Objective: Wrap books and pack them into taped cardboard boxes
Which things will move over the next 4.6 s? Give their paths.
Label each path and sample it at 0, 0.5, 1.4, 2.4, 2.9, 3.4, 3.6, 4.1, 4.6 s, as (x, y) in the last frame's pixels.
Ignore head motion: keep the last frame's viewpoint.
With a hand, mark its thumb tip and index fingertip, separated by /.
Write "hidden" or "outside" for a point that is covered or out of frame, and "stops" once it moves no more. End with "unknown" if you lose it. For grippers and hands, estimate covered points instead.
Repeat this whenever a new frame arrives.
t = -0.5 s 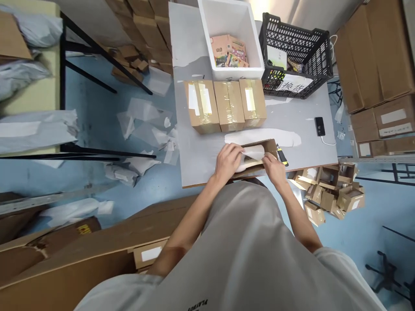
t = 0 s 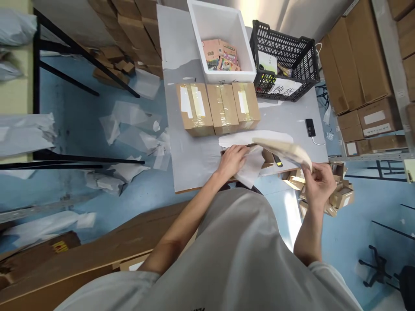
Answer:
illustrated paperback book: (283, 150) (280, 135) (269, 140) (268, 148) (273, 149) (272, 152) (267, 152) (271, 143) (270, 151)
white wrapping sheet: (250, 167) (260, 171) hidden hidden (280, 161) stops
left hand: (244, 156)/(249, 151) (250, 147)/(246, 138) (268, 150)/(261, 147) (264, 156)/(257, 153) (276, 164)/(274, 155) (267, 162)/(256, 156) (265, 160)/(255, 154) (275, 164)/(272, 154) (265, 160)/(259, 155)
right hand: (303, 166)/(306, 167) (291, 151)/(292, 154) (283, 148)/(282, 140) (284, 148)/(275, 139) (287, 149)/(275, 147) (287, 148)/(275, 144) (284, 148)/(276, 137) (276, 153)/(268, 148) (282, 150)/(272, 150)

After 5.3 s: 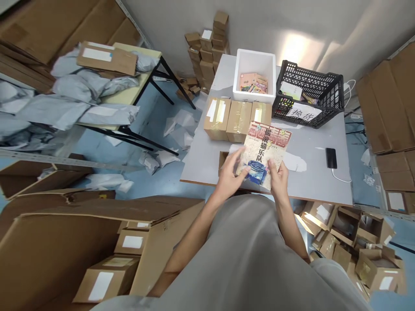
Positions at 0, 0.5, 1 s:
left hand: (252, 168)/(248, 149) (245, 161)/(246, 160) (258, 177)/(257, 163)
right hand: (270, 158)/(266, 156) (267, 160)/(264, 156) (263, 165)/(260, 167)

